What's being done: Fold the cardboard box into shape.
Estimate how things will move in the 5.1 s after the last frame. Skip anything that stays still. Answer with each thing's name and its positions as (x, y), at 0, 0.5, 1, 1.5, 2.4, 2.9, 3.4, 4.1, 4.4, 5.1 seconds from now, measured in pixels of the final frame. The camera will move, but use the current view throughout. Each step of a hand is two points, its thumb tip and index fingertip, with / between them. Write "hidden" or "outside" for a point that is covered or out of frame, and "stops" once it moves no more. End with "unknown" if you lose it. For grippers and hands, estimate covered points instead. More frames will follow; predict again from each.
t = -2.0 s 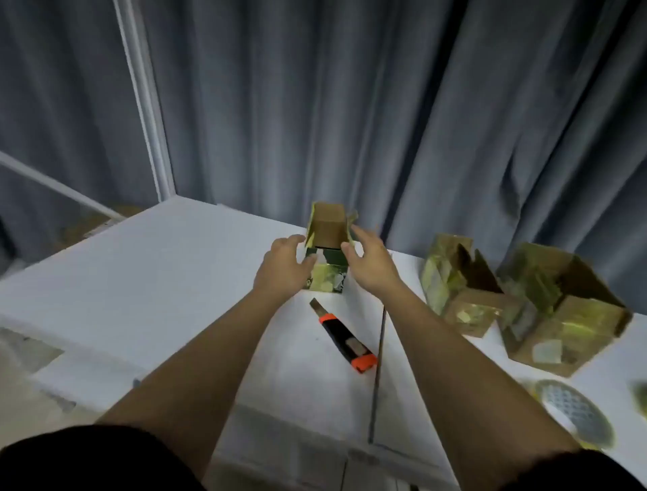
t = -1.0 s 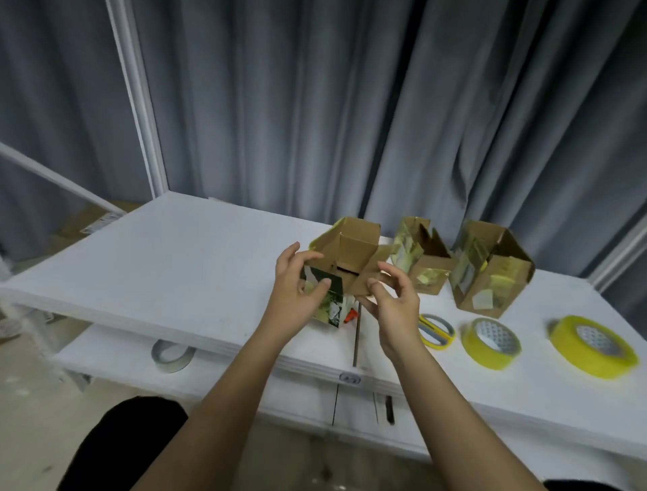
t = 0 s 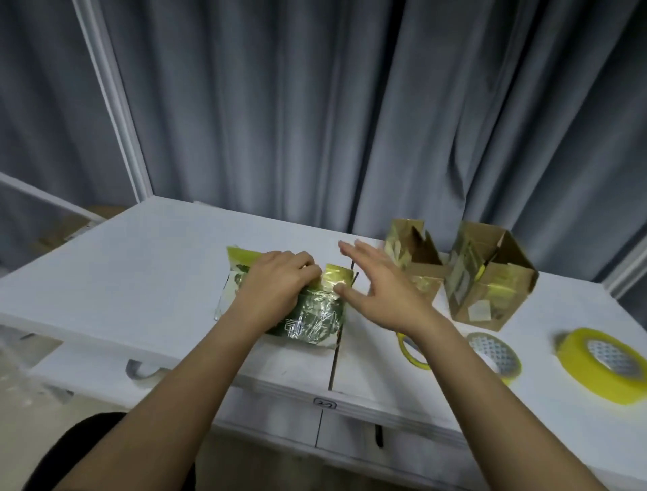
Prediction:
green printed cardboard box: (288, 302) (342, 315) (312, 306) (227, 280) (301, 292) (287, 293) (278, 289) (283, 301) stops
left hand: (290, 286)/(309, 281) (356, 294)/(353, 297) (350, 279)/(352, 279) (252, 268)/(255, 271) (307, 301)/(311, 302) (293, 293)/(298, 282) (240, 299)/(239, 280) (309, 319)/(304, 315) (309, 317)/(308, 317) (325, 303)/(313, 308)
right hand: (335, 282)/(339, 240) (374, 309)/(389, 298) (352, 299)/(363, 293) (322, 312)/(328, 305) (365, 298)/(356, 292) (350, 270)/(333, 257) (320, 284)/(327, 283) (330, 302)/(330, 310) stops

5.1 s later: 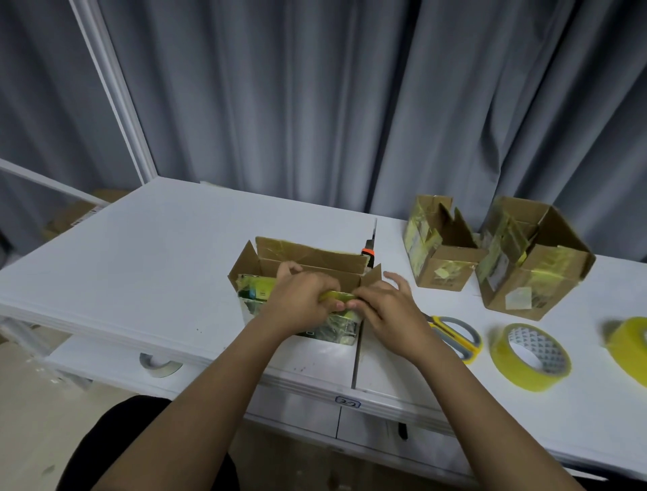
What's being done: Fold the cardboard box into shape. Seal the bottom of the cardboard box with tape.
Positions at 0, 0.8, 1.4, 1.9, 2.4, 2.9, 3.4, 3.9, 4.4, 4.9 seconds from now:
green printed cardboard box: (301, 292) (316, 282) (329, 291) stops
smaller yellow tape roll: (531, 356) (531, 356) (535, 345) (474, 322) (445, 365) (453, 375) (456, 349) (481, 347) (476, 356) (476, 356)
yellow and grey scissors: (452, 334) (452, 334) (452, 334) (452, 334) (452, 334) (452, 334) (452, 334) (452, 334) (448, 336) (468, 314)
left hand: (347, 294)/(334, 299) (360, 284)/(354, 282) (452, 326)/(460, 304) (446, 311)/(446, 293) (380, 335)/(385, 344) (381, 365)/(385, 376) (366, 333)/(368, 338) (396, 355)/(394, 361) (380, 344)/(380, 344) (378, 339)/(384, 341)
right hand: (350, 296)/(347, 298) (397, 294)/(392, 263) (525, 352)/(520, 348) (463, 342)/(462, 333) (427, 358)/(447, 363) (437, 374)/(450, 354) (439, 351)/(452, 354) (457, 344)/(467, 340) (449, 318)/(431, 311) (458, 302)/(454, 293)

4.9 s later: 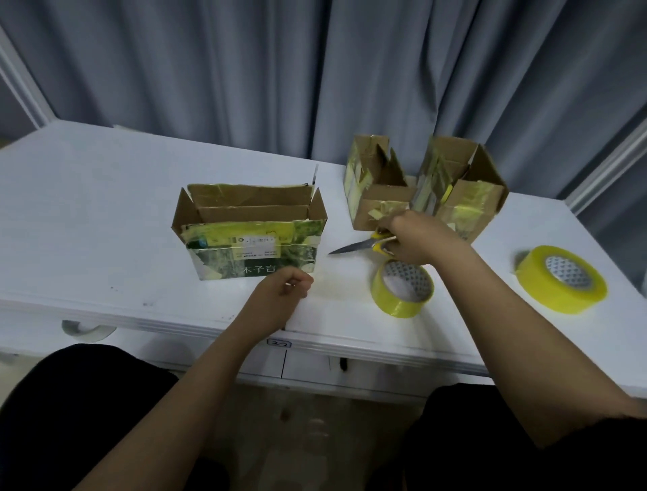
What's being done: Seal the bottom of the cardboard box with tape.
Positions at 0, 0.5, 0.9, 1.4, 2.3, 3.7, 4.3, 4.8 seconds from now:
smaller yellow tape roll: (402, 289) (402, 289) (362, 284) (363, 284) (321, 283) stops
yellow and grey scissors: (372, 243) (418, 286) (428, 284) (412, 253) (388, 255) (365, 272) stops
left hand: (306, 281)/(311, 282) (310, 275)/(317, 278) (336, 227)/(332, 230) (347, 189)/(347, 194) (297, 154)/(296, 157) (287, 258)/(289, 232) (233, 246)/(235, 198) (291, 244)/(285, 189)
right hand: (386, 240)/(384, 233) (413, 276)/(422, 258) (413, 288)/(429, 250) (398, 269)/(410, 230) (382, 261)/(400, 239) (328, 218)/(316, 221) (325, 191)/(338, 154) (300, 208)/(298, 172)

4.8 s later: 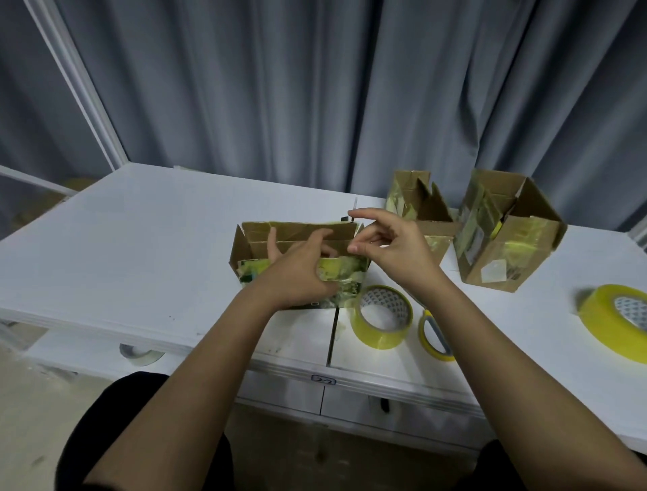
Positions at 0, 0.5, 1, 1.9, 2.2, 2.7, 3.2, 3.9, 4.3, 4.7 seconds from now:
green printed cardboard box: (298, 263) (298, 264) (297, 265) (280, 270) (278, 269) (279, 269) (279, 268) (280, 269) (270, 274) (242, 269)
left hand: (339, 281)/(333, 227) (349, 261)/(334, 229) (339, 256)/(326, 230) (311, 249)/(309, 226) (301, 266)/(301, 252) (304, 282)/(315, 260) (323, 261)/(319, 260) (317, 269)/(310, 269) (310, 271)/(309, 280) (286, 276)/(298, 265)
right hand: (349, 246)/(348, 212) (344, 244)/(343, 210) (387, 250)/(380, 224) (332, 274)/(342, 260) (329, 271)/(336, 269) (331, 272)/(336, 269) (325, 272)/(326, 261) (321, 274)/(324, 274) (323, 277)/(330, 274) (304, 277)/(305, 271)

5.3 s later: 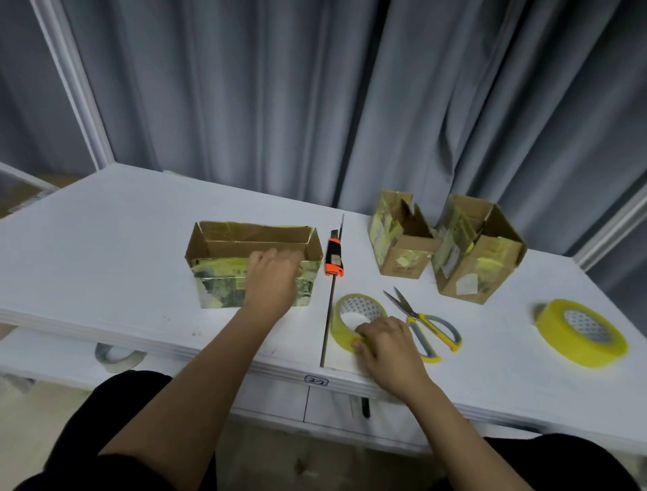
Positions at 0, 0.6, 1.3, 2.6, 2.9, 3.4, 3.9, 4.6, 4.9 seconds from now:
green printed cardboard box: (253, 264) (280, 272) (248, 269) (264, 274) (262, 276) (267, 277) stops
smaller yellow tape roll: (358, 322) (368, 311) (368, 311) (368, 298) (379, 304) (393, 299) (394, 301) (393, 316) (384, 318)
left hand: (288, 267)/(298, 269) (251, 279)/(277, 285) (237, 271)/(250, 261) (299, 266)/(298, 263) (319, 285)/(332, 260) (352, 299)/(363, 284) (346, 281)/(354, 283) (324, 298)/(323, 304) (311, 309)/(307, 315)
right hand: (354, 336)/(355, 337) (356, 275)/(325, 229) (306, 265)/(294, 224) (353, 298)/(366, 281) (380, 324)/(368, 315) (393, 327)/(386, 317) (393, 327)/(387, 314) (377, 317)/(393, 314) (383, 334)/(380, 321)

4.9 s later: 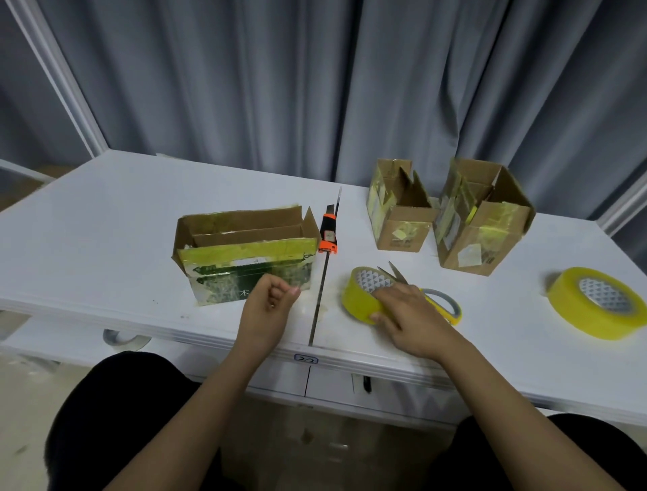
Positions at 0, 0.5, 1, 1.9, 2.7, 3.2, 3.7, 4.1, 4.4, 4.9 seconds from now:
smaller yellow tape roll: (368, 295) (360, 277) (423, 292) stops
yellow and grey scissors: (430, 299) (430, 299) (418, 297) (424, 279) (427, 271) (413, 267) (409, 258) (406, 263) (400, 267) (398, 272)
left hand: (295, 288)/(290, 294) (284, 298)/(280, 304) (279, 300)/(279, 307) (340, 284)/(336, 289) (337, 264)/(339, 267) (335, 264)/(337, 269) (323, 273)/(323, 280) (321, 283)/(320, 290) (320, 284)/(321, 289) (325, 280)/(324, 285)
right hand: (373, 311)/(370, 297) (349, 294)/(359, 273) (412, 303)/(435, 313) (418, 288)/(442, 291) (432, 277)/(431, 249) (423, 269)/(415, 245) (419, 261)/(412, 238) (417, 270)/(404, 244) (408, 270)/(397, 245) (413, 244)/(408, 242)

